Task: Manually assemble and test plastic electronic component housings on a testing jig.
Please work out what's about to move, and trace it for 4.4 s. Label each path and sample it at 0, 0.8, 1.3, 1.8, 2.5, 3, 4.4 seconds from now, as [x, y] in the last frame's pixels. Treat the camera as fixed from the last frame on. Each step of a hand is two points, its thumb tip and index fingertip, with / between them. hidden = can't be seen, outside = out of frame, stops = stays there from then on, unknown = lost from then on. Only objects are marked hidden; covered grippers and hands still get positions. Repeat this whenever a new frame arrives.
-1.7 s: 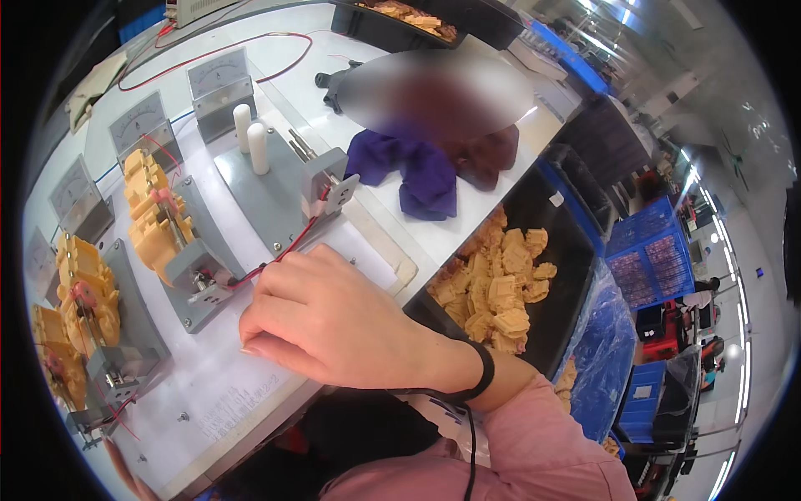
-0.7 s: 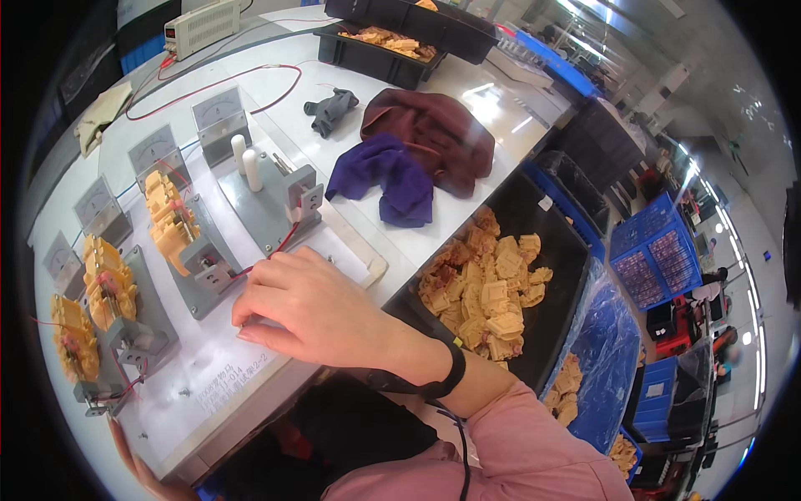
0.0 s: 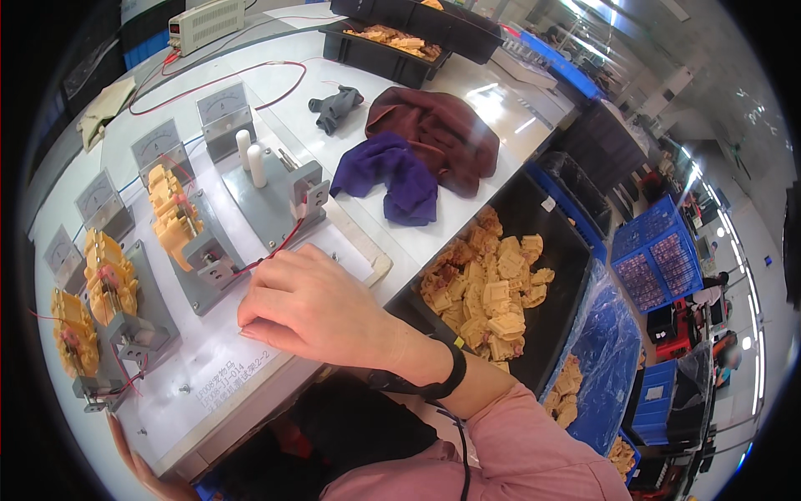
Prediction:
right hand: [254, 331]/[257, 322] [252, 334]/[252, 324] [243, 335]/[250, 327] [236, 341]/[242, 328] [268, 320]/[264, 313] [263, 317]/[264, 309] [238, 303]/[230, 233]

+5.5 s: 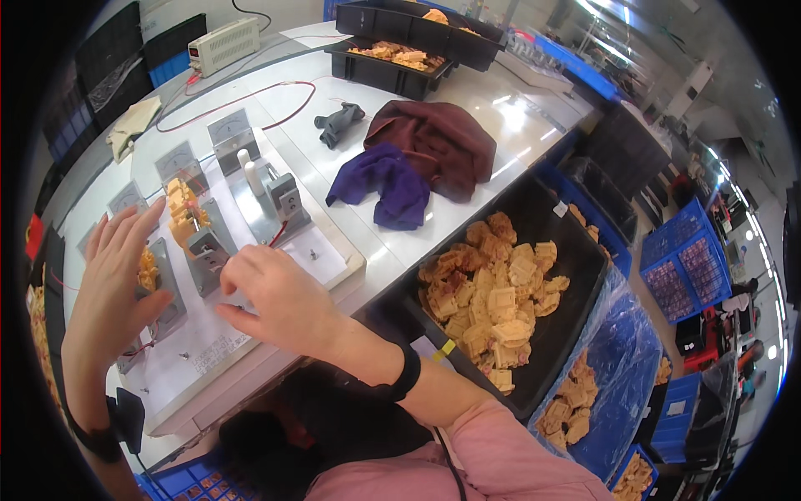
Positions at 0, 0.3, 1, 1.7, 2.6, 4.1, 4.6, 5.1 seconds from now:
yellow plastic gearbox housing: [185, 212] [185, 212] [161, 201] [604, 333] hidden hidden hidden hidden
left hand: [149, 303]/[154, 206] [166, 283]/[174, 189] [155, 217]/[163, 189] [149, 411]/[133, 390] [157, 415]/[150, 400] stops
right hand: [228, 308]/[235, 286] [213, 288]/[217, 239] [211, 296]/[210, 264] [587, 343]/[600, 332] [201, 353]/[195, 345] [206, 357]/[198, 351] stops

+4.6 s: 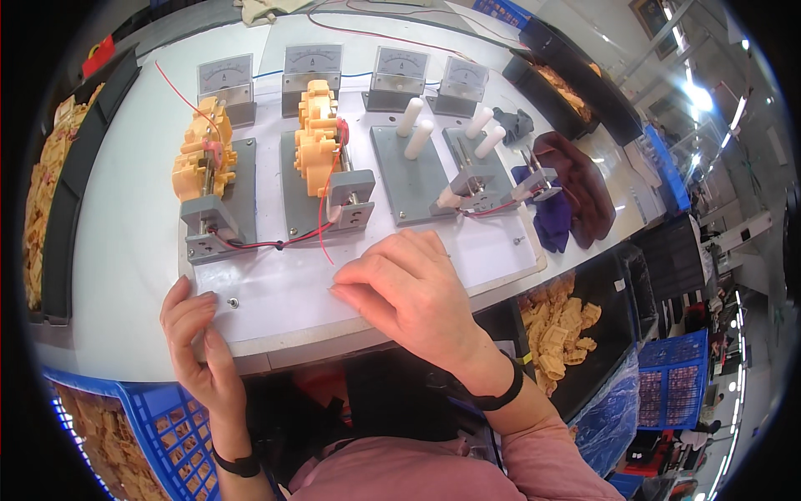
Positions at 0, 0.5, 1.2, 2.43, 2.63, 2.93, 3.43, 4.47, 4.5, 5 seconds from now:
yellow plastic gearbox housing: [318, 137] [318, 137] [318, 137] [318, 137] [318, 137] [318, 137] [318, 137] [316, 141] [314, 142] [469, 357]
right hand: [347, 291]/[350, 282] [346, 291]/[351, 281] [351, 283]/[358, 278] [343, 280]/[355, 274] [343, 281]/[355, 274] [342, 284]/[356, 275] [345, 284]/[357, 281] [331, 260]/[341, 212] [329, 262]/[339, 216] [463, 344]/[511, 287]

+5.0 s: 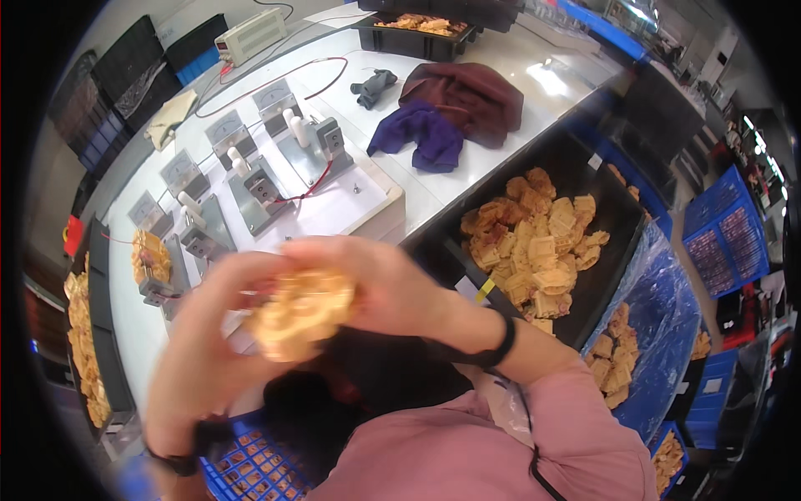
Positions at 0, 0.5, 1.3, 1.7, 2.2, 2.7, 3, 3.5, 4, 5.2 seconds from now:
left hand: [285, 345]/[273, 265] [180, 366]/[168, 352] [187, 365]/[181, 347] [188, 366]/[183, 348] [187, 366]/[182, 348] [186, 366]/[182, 348] [186, 364]/[183, 348] [191, 363]/[187, 346] [190, 361]/[187, 344] [187, 355]/[185, 339]
right hand: [312, 304]/[295, 244] [523, 228]/[527, 206] [195, 340]/[196, 332] [195, 337]/[197, 331] [196, 339]/[195, 332] [195, 339]/[195, 333] [196, 338]/[195, 331] [200, 339]/[195, 332] [195, 336]/[193, 329] [188, 329]/[182, 311]

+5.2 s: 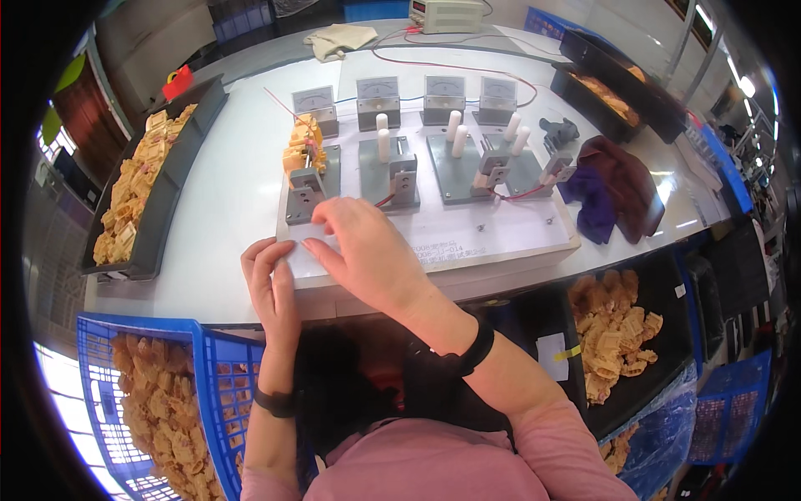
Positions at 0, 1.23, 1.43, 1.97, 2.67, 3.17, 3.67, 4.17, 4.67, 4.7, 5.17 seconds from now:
yellow plastic gearbox housing: [304, 147] [442, 243] [586, 300] hidden hidden hidden hidden hidden hidden hidden hidden
left hand: [282, 265]/[288, 248] [415, 274]/[442, 191] [523, 332]/[557, 269] [482, 336]/[524, 283] [604, 308]/[613, 282] [598, 313]/[623, 271] [569, 313]/[591, 271] [607, 334]/[633, 301] [621, 359]/[636, 348] [620, 362]/[633, 351] [606, 373]/[611, 352]
right hand: [314, 243]/[324, 222] [432, 272]/[423, 216] [582, 302]/[579, 286] [694, 290]/[696, 290] [608, 52]/[602, 41] [585, 41]/[579, 33] [553, 70]/[548, 64] unknown

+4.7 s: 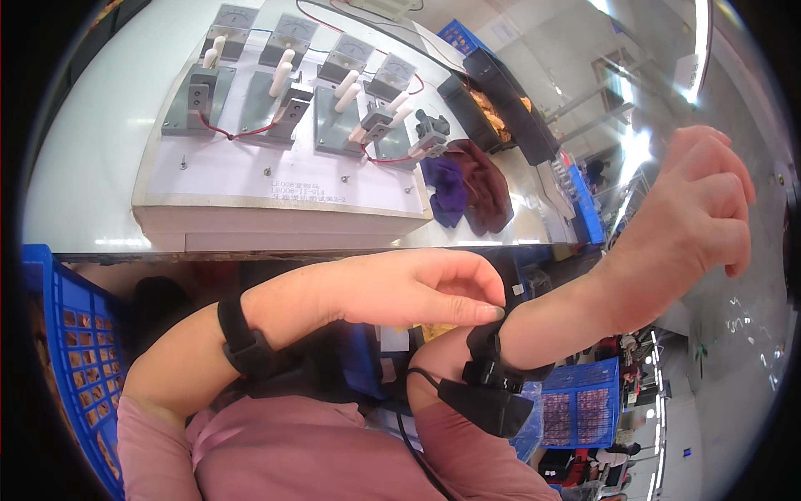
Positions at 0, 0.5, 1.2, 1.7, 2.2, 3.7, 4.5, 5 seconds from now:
left hand: [486, 313]/[493, 309] [475, 319]/[476, 303] [497, 292]/[511, 281] [493, 298]/[513, 281] [496, 333]/[517, 291] [484, 324]/[505, 315] [489, 331]/[498, 311] [483, 327]/[487, 308]
right hand: [729, 227]/[731, 175] [709, 190]/[722, 165] [714, 208]/[734, 190] [736, 245]/[760, 211] [750, 256]/[761, 264] [767, 296]/[775, 266] [762, 269]/[767, 218] [756, 268]/[760, 207]

